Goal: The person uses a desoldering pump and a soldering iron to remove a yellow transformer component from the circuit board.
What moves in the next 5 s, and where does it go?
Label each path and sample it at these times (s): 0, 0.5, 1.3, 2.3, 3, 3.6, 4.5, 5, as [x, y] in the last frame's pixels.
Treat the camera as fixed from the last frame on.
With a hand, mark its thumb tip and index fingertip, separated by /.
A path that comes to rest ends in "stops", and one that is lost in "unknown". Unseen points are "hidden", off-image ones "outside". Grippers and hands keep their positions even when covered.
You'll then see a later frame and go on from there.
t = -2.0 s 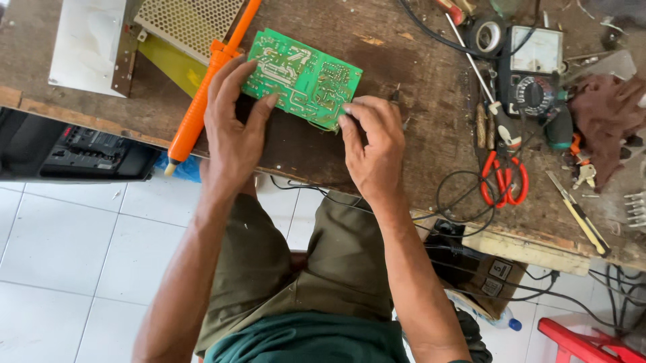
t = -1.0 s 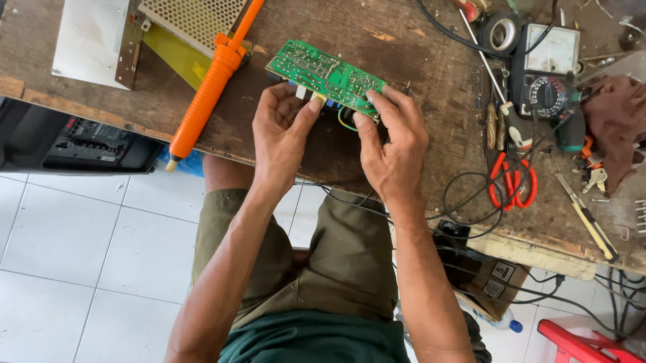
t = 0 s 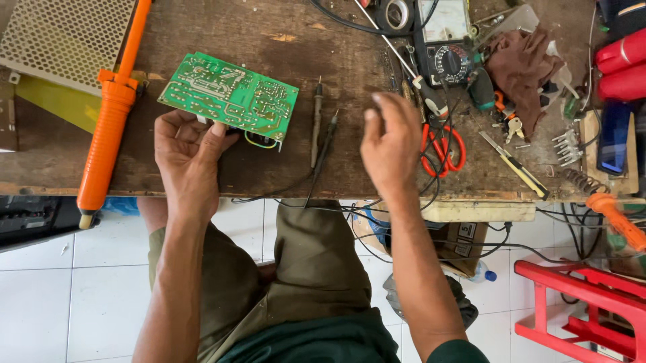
green circuit board: [229, 98] [230, 101] [216, 108] [218, 95] stops
flat metal file: [395, 86] [395, 86] [382, 89] [240, 140] [230, 136] [230, 132] [227, 124] [260, 118]
left hand: [219, 130]/[194, 120] [204, 118]/[194, 124] [209, 141]/[163, 97] [215, 131]/[190, 102] [209, 122]/[200, 124] stops
right hand: [375, 117]/[374, 102] [392, 117]/[394, 95] [398, 102]/[401, 96] [268, 156]/[258, 127] [265, 162]/[246, 131] [263, 157]/[245, 125] [265, 155]/[242, 119] [275, 135]/[271, 103]

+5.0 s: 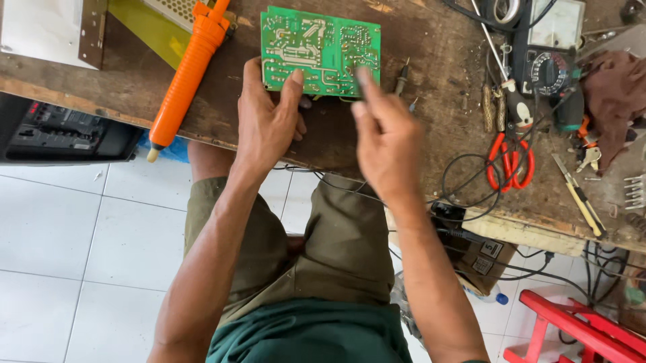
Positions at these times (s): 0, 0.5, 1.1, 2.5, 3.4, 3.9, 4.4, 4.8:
green circuit board: [321, 53] [324, 55] [319, 57] [314, 37] [339, 37] stops
flat metal file: [361, 89] [383, 102] [319, 98] [452, 106] stops
left hand: [301, 78]/[283, 82] [304, 83]/[287, 78] [300, 85]/[285, 82] [291, 63]/[263, 26] [321, 262]/[323, 264] unknown
right hand: [357, 110]/[364, 76] [382, 129]/[385, 96] [336, 141]/[327, 100] [307, 333]/[298, 292] [394, 166]/[396, 158] [376, 129]/[404, 109] stops

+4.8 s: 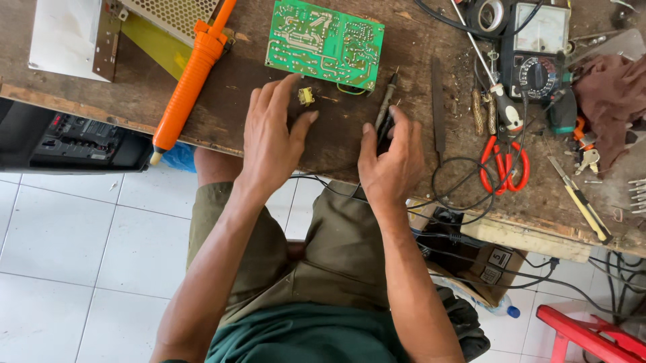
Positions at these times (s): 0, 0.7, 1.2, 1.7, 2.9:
small yellow transformer: [306, 96] [300, 109] [293, 118] [292, 120] [288, 126]
left hand: [314, 123]/[299, 85] [309, 126]/[301, 99] [301, 127]/[299, 109] [300, 130]/[296, 113] [279, 135]/[293, 116]

